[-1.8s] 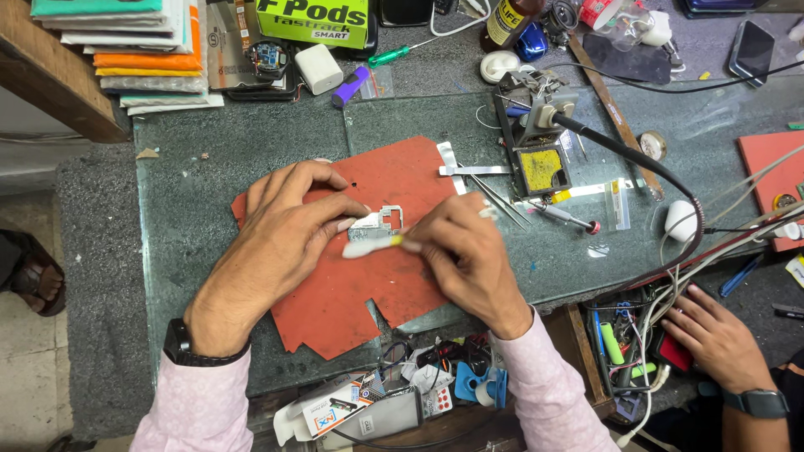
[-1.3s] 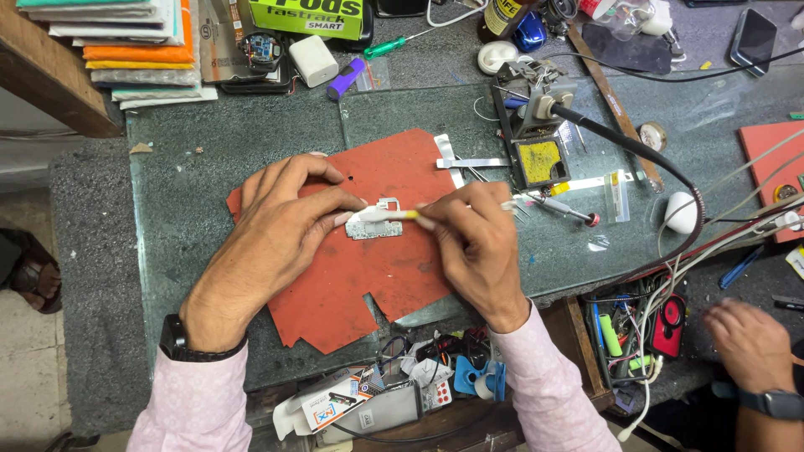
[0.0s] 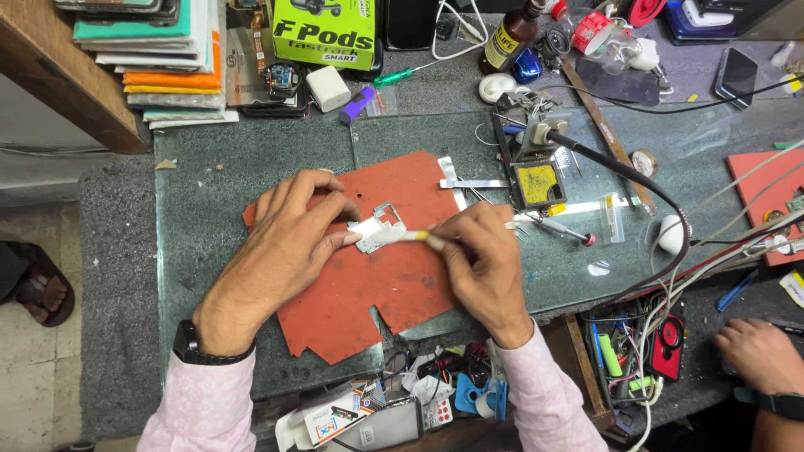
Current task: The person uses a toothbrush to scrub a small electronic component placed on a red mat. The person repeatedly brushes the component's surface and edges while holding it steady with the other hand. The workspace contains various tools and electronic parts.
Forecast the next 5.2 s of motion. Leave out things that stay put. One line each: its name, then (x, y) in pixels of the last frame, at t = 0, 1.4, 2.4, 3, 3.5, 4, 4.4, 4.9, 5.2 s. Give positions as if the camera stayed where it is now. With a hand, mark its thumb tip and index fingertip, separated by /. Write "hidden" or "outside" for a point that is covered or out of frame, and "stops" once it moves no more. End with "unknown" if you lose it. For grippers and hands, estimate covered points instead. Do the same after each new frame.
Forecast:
white and yellow toothbrush: (422, 235) (428, 224) (404, 244) (429, 223) (422, 227) (405, 243) (427, 224) (431, 218) (431, 219)
left hand: (355, 243)/(351, 216) (346, 236)/(370, 208) stops
right hand: (440, 239)/(436, 234) (443, 229)/(441, 226) (420, 249)/(420, 244) (444, 226)/(442, 221) (437, 230)/(435, 227) (421, 246)/(419, 243) (440, 229)/(438, 223) stops

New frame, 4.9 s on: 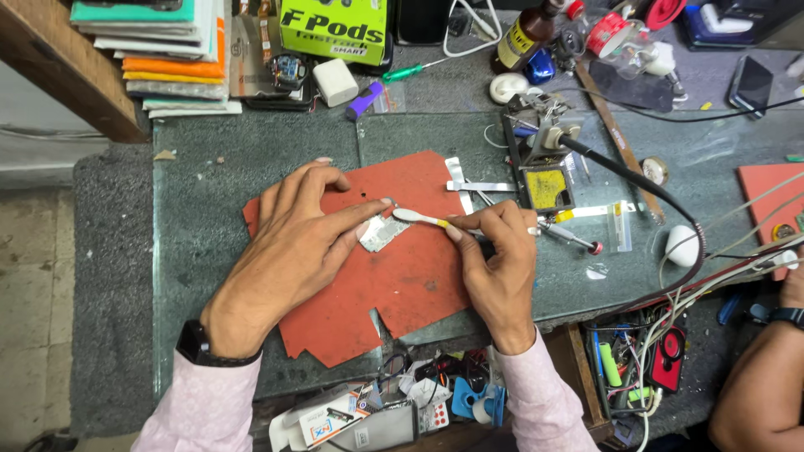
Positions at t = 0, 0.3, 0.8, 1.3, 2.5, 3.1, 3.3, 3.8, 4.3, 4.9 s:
white and yellow toothbrush: (443, 223) (444, 224) (424, 237) (411, 248) (420, 237) (409, 245) (428, 231) (436, 223) (435, 224) (404, 249)
right hand: (455, 227)/(453, 224) (457, 230)/(455, 225) (440, 243)/(438, 239) (427, 251)/(427, 248) (439, 242)/(434, 237) (423, 249)/(420, 245) (447, 235)/(439, 233) (451, 228)/(448, 223) (452, 227)/(448, 222) (420, 252)/(415, 247)

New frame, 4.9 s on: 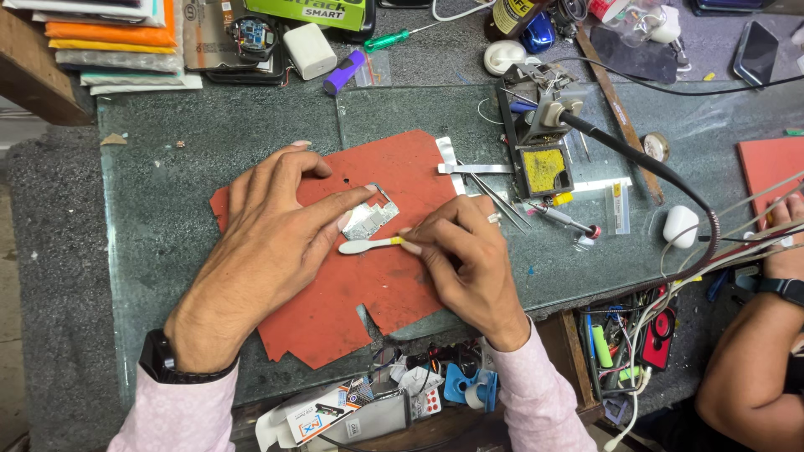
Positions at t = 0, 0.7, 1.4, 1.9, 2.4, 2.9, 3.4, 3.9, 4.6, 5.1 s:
white and yellow toothbrush: (397, 241) (428, 214) (436, 208) (430, 212) (429, 211) (416, 224) (412, 226) (402, 235) (423, 216) (430, 212)
right hand: (414, 244)/(409, 240) (441, 221)/(440, 216) (452, 213)/(449, 208) (444, 216)/(443, 212) (443, 218)/(441, 210) (434, 230)/(430, 223) (431, 232)/(427, 225) (418, 238)/(418, 235) (435, 221)/(435, 219) (442, 215)/(441, 212)

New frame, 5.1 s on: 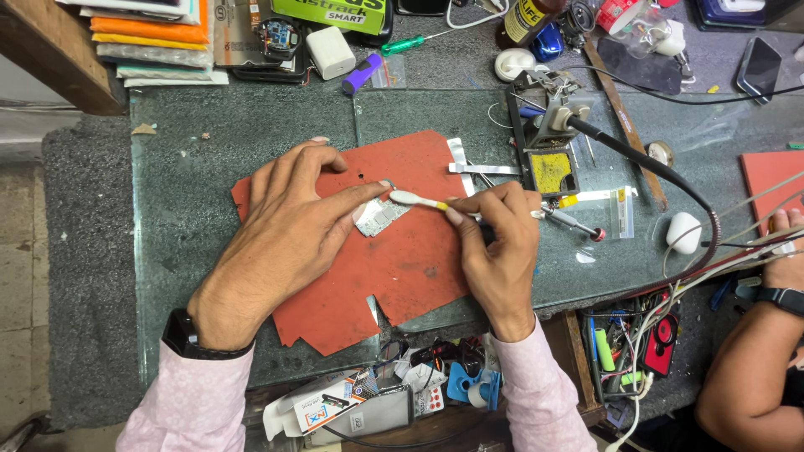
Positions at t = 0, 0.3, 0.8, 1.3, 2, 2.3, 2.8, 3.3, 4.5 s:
white and yellow toothbrush: (442, 206) (431, 210) (439, 205) (444, 204) (413, 229) (429, 213) (415, 226) (405, 234) (429, 212)
right hand: (454, 210)/(453, 206) (444, 216)/(445, 213) (451, 212)/(451, 209) (456, 211)/(455, 206) (425, 231)/(430, 228) (440, 215)/(441, 215) (430, 228)/(432, 227) (426, 237)/(425, 232) (442, 216)/(444, 213)

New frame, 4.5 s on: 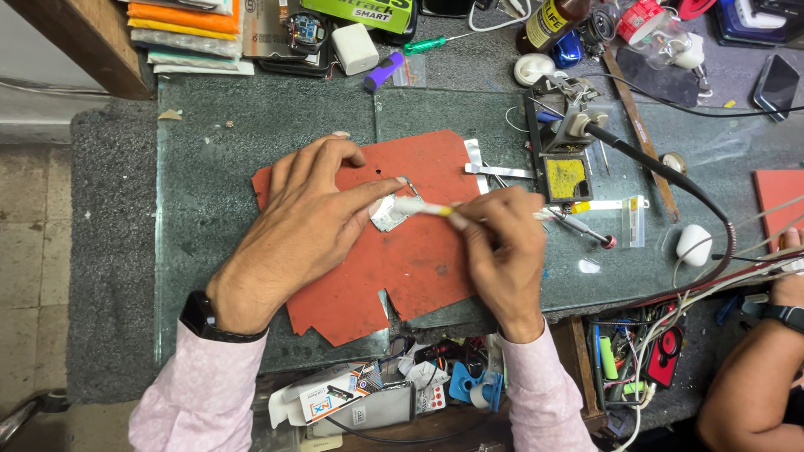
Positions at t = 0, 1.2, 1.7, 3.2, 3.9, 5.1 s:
white and yellow toothbrush: (445, 211) (449, 207) (458, 203) (440, 227) (471, 205) (430, 228)
small silver circuit board: (394, 207) (394, 207) (396, 208) (411, 205) (405, 209) (401, 206)
right hand: (457, 215)/(460, 212) (464, 212)/(460, 207) (474, 211)/(473, 207) (456, 235)/(456, 230) (485, 213)/(486, 207) (443, 233)/(447, 228)

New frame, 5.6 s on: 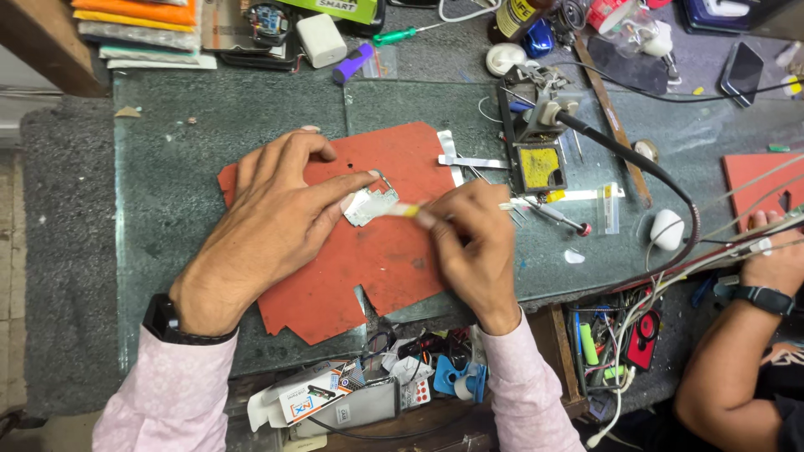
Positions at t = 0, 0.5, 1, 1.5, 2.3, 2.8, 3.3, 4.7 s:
white and yellow toothbrush: (412, 211) (429, 200) (434, 197) (404, 222) (432, 201) (433, 202) (402, 225) (403, 220)
right hand: (428, 216)/(428, 213) (442, 206)/(440, 200) (445, 203)/(446, 197) (426, 227)/(419, 224) (450, 210)/(445, 205) (444, 209)/(444, 206) (419, 229)/(417, 226) (428, 224)/(417, 222)

